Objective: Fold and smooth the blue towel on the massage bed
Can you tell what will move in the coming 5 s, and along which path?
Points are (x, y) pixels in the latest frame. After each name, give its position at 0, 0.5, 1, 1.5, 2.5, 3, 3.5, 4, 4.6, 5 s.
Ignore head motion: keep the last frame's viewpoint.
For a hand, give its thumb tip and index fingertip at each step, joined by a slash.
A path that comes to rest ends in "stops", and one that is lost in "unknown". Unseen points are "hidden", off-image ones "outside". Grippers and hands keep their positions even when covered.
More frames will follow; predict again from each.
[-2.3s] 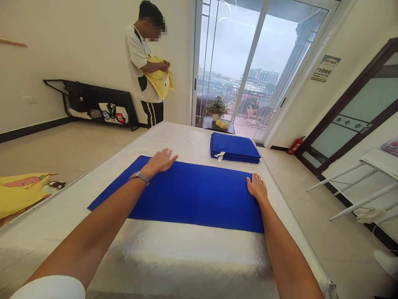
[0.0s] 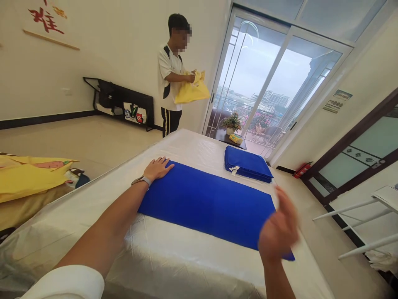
left hand: (173, 165)/(169, 159) (173, 165)/(170, 159) (172, 166)/(170, 160) (201, 172)/(200, 166) (175, 168)/(172, 160) (175, 168)/(172, 160) (173, 168)/(172, 161) (199, 179)/(200, 172) (188, 178)/(182, 168) (170, 173)/(162, 164)

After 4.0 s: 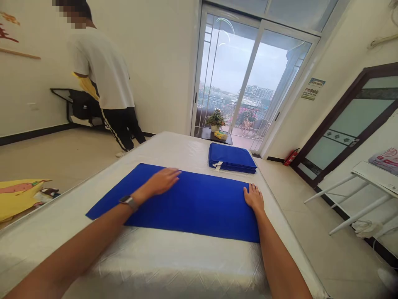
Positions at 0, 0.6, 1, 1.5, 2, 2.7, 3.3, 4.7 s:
left hand: (178, 179)/(181, 172) (169, 180)/(163, 171) (148, 177)/(141, 169) unknown
right hand: (246, 187)/(251, 183) (246, 188)/(251, 183) (246, 187)/(249, 182) (189, 198)/(200, 188) (248, 204)/(256, 198) (249, 205)/(256, 198) (249, 204)/(256, 198) (252, 222)/(260, 212)

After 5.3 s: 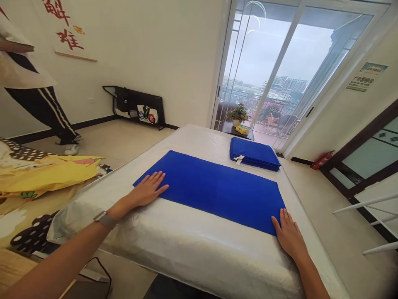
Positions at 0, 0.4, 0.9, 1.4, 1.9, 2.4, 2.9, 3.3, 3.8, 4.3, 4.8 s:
left hand: (167, 187)/(165, 174) (156, 185)/(151, 171) (154, 185)/(151, 172) (152, 182)/(153, 174) (224, 189)/(223, 177) (182, 168)/(177, 160) (172, 165)/(166, 157) (172, 164)/(166, 157) (171, 165)/(165, 158) (219, 174)/(217, 165) (204, 165)/(200, 158)
right hand: (273, 218)/(281, 210) (274, 215)/(281, 208) (212, 184)/(220, 178) (269, 201)/(277, 196) (269, 200)/(276, 195) (268, 200)/(276, 195) (259, 191)/(263, 183) (218, 171)/(224, 167) (266, 184)/(273, 181) stops

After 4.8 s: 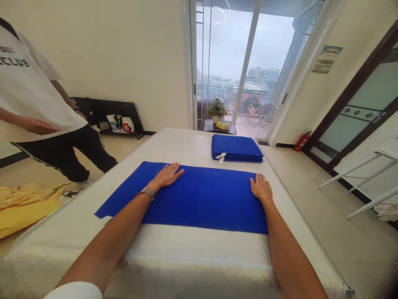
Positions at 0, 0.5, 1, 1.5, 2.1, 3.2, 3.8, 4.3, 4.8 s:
left hand: (183, 171)/(180, 164) (156, 168)/(151, 162) (156, 168)/(152, 162) (155, 169)/(152, 162) (167, 167)/(164, 161) (156, 168)/(149, 162) (156, 167)/(150, 162) (155, 168)/(150, 162) (171, 166)/(167, 161)
right hand: (252, 178)/(258, 174) (252, 178)/(259, 174) (200, 175)/(206, 168) (246, 178)/(253, 173) (253, 179)/(260, 175) (254, 179)/(261, 175) (199, 174)/(207, 168) (249, 178)/(257, 174) (249, 178)/(256, 173)

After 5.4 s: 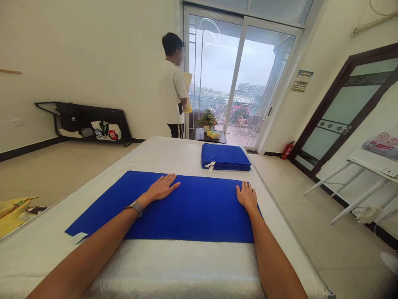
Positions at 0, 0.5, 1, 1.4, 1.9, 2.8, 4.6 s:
left hand: (179, 184)/(177, 175) (141, 179)/(136, 172) (143, 179)/(138, 172) (142, 179)/(138, 171) (138, 180)/(137, 171) (144, 200)/(143, 187) (118, 202)/(121, 190)
right hand: (238, 186)/(244, 182) (239, 186)/(245, 181) (205, 186)/(211, 179) (196, 191)/(205, 183) (240, 194)/(247, 188) (240, 194)/(246, 188) (245, 205)/(253, 197)

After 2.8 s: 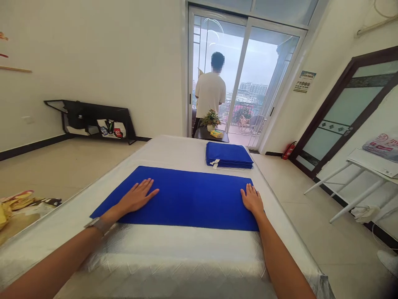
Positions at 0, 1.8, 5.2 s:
left hand: (155, 192)/(153, 181) (132, 193)/(133, 183) (122, 207)/(119, 193)
right hand: (242, 190)/(248, 184) (247, 199)/(254, 193) (248, 210)/(255, 200)

